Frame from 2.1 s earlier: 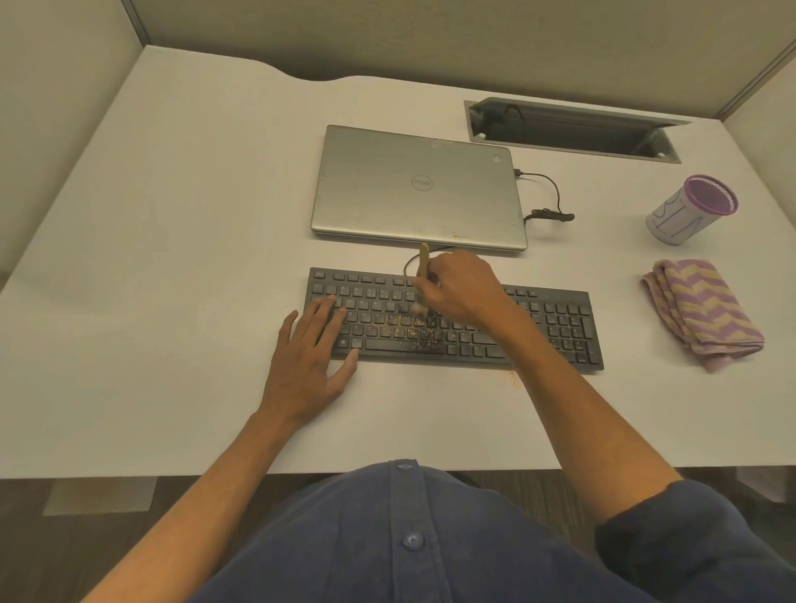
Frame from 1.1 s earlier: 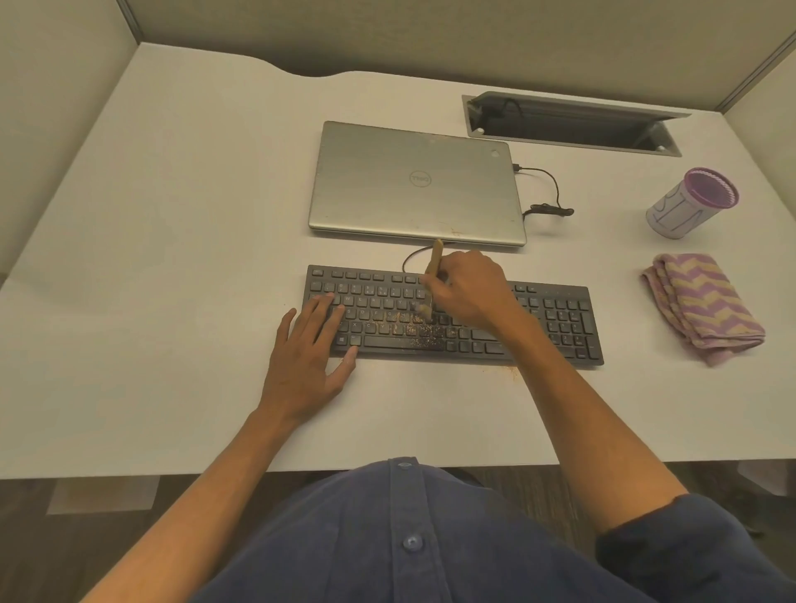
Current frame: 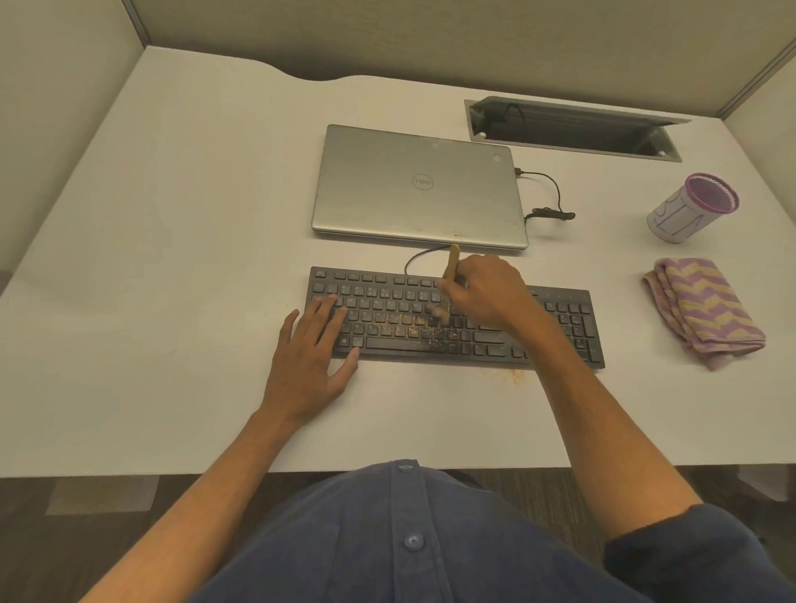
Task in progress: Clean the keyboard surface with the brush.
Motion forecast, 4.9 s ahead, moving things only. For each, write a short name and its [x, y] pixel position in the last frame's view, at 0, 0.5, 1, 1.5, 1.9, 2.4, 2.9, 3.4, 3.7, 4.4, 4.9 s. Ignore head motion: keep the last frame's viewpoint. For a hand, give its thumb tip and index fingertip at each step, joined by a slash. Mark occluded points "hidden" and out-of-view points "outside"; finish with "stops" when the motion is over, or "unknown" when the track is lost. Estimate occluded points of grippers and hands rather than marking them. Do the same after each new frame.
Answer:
small wooden-handled brush: [448, 281] [464, 277] [470, 271] [475, 280] [494, 283] [511, 281] [498, 289] [461, 300] [448, 299] [434, 290] [442, 304]
right hand: [438, 270]/[447, 285] [454, 274]/[463, 290] [462, 266]/[466, 283] [464, 276]/[472, 291] [484, 277]/[489, 296] [507, 273]/[510, 294] [495, 278]/[490, 288] [456, 298]/[450, 300] [443, 298]/[440, 297] [429, 282]/[423, 286] [437, 293]/[428, 307]

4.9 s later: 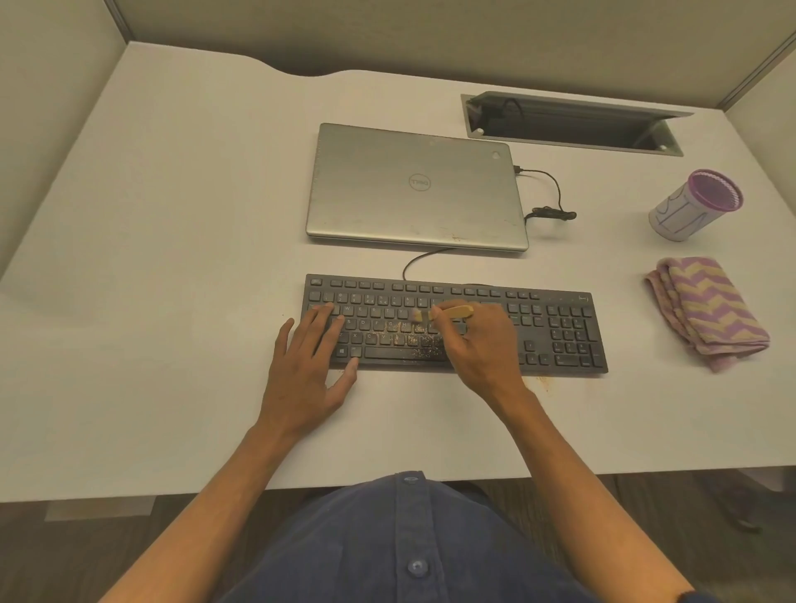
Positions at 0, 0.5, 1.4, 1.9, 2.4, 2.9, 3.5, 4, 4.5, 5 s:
small wooden-handled brush: [443, 313] [438, 308] [427, 303] [426, 306] [419, 314] [413, 313] [403, 302] [402, 304] [399, 296] [390, 309]
right hand: [437, 303]/[427, 316] [433, 297]/[427, 324] [420, 293]/[421, 318] [418, 298]/[413, 317] [411, 305]/[405, 322] [406, 300]/[402, 315] [396, 289]/[394, 307] [392, 292]/[394, 312] [392, 288]/[392, 305] [379, 297]/[383, 320]

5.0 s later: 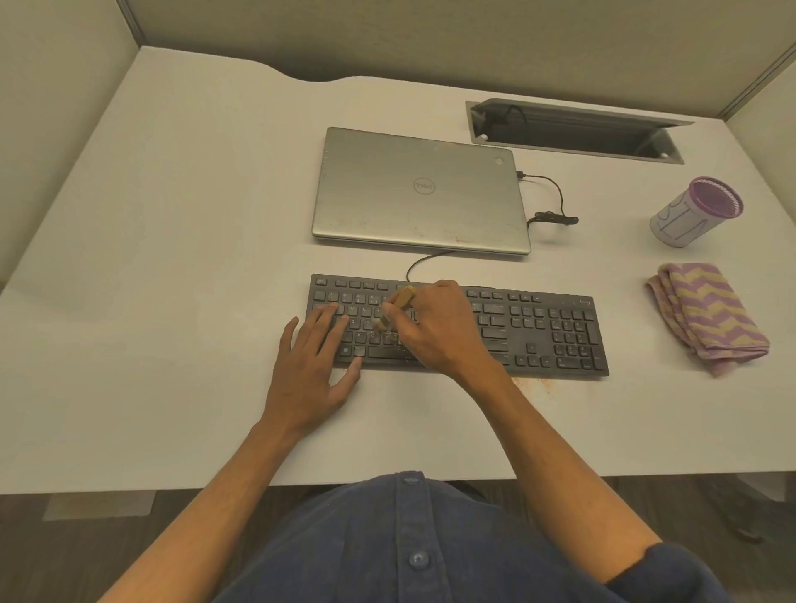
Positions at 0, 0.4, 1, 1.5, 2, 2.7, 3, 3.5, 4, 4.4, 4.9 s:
small wooden-handled brush: [394, 308] [387, 304] [398, 304] [390, 316] [396, 319] [404, 318] [405, 321] [396, 321] [412, 308] [405, 314] [416, 321]
right hand: [384, 297]/[387, 320] [377, 296]/[374, 308] [387, 296]/[390, 311] [381, 307]/[378, 320] [389, 309]/[382, 325] [392, 308]/[390, 328] [396, 309]/[395, 331] [384, 312]/[380, 324] [403, 299]/[403, 319] [394, 311]/[397, 329] [402, 313]/[405, 332]

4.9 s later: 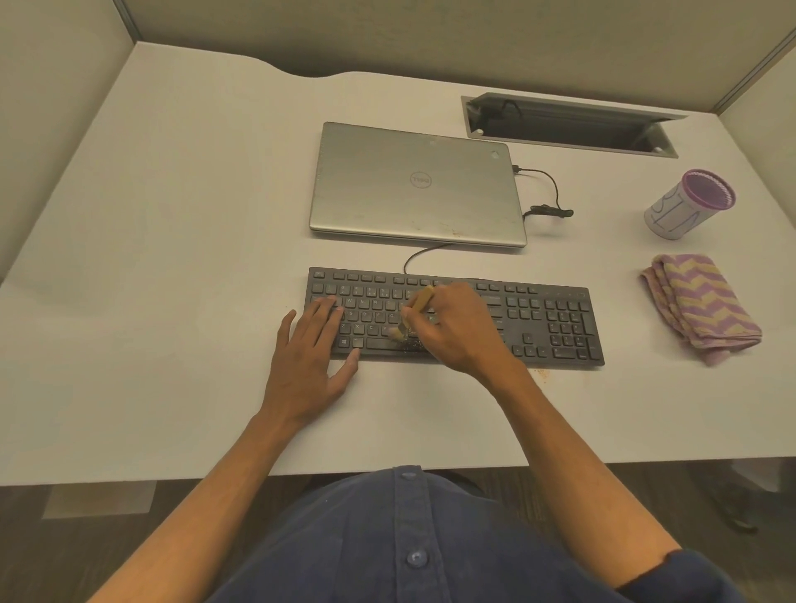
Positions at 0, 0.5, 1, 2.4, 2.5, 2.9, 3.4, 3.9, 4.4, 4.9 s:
small wooden-handled brush: [413, 312] [419, 307] [412, 302] [423, 297] [425, 299] [425, 303] [427, 297] [438, 301] [432, 298] [436, 307]
right hand: [399, 304]/[403, 323] [407, 298]/[416, 322] [401, 295]/[407, 314] [414, 290]/[418, 307] [416, 289]/[423, 309] [416, 295]/[418, 309] [419, 288]/[421, 305] [430, 290]/[441, 311] [424, 292]/[429, 311] [427, 300]/[427, 316]

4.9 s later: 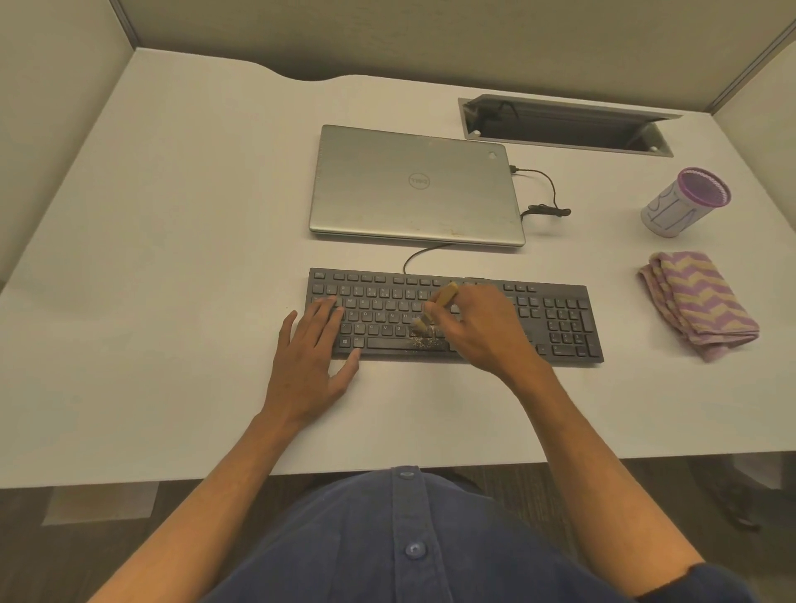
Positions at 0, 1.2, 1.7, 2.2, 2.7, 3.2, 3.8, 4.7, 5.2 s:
small wooden-handled brush: [437, 306] [416, 299] [419, 311] [427, 309] [450, 297] [449, 303] [463, 296] [474, 313] [488, 315]
left hand: [354, 349]/[335, 308] [354, 350]/[336, 308] [354, 349]/[336, 308] [354, 348]/[336, 308] [354, 349]/[336, 309] [385, 356]/[358, 309] [411, 353]/[375, 306] stops
right hand: [427, 299]/[427, 315] [409, 293]/[408, 306] [410, 303]/[418, 322] [419, 306]/[416, 321] [444, 291]/[439, 304] [439, 297]/[444, 320] [458, 289]/[454, 305] [466, 306]/[463, 321] [478, 307]/[473, 324]

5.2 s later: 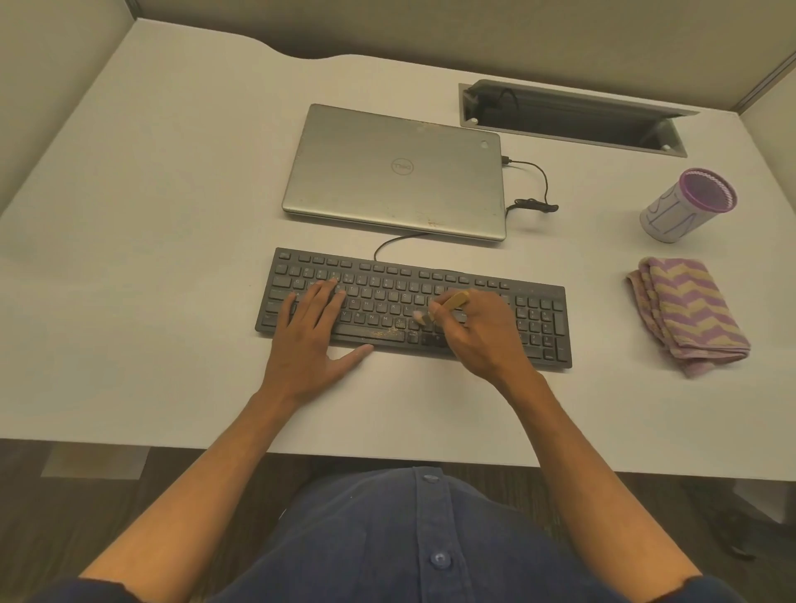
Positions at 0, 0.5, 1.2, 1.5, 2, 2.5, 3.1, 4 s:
small wooden-handled brush: [442, 307] [437, 303] [453, 299] [460, 301] [484, 320] [491, 329] [508, 333] [466, 319]
right hand: [431, 298]/[427, 315] [431, 295]/[427, 310] [443, 292]/[440, 309] [451, 296]/[447, 316] [481, 308]/[473, 322] [489, 319]/[480, 329] [505, 321]/[494, 334] [461, 312]/[452, 319]

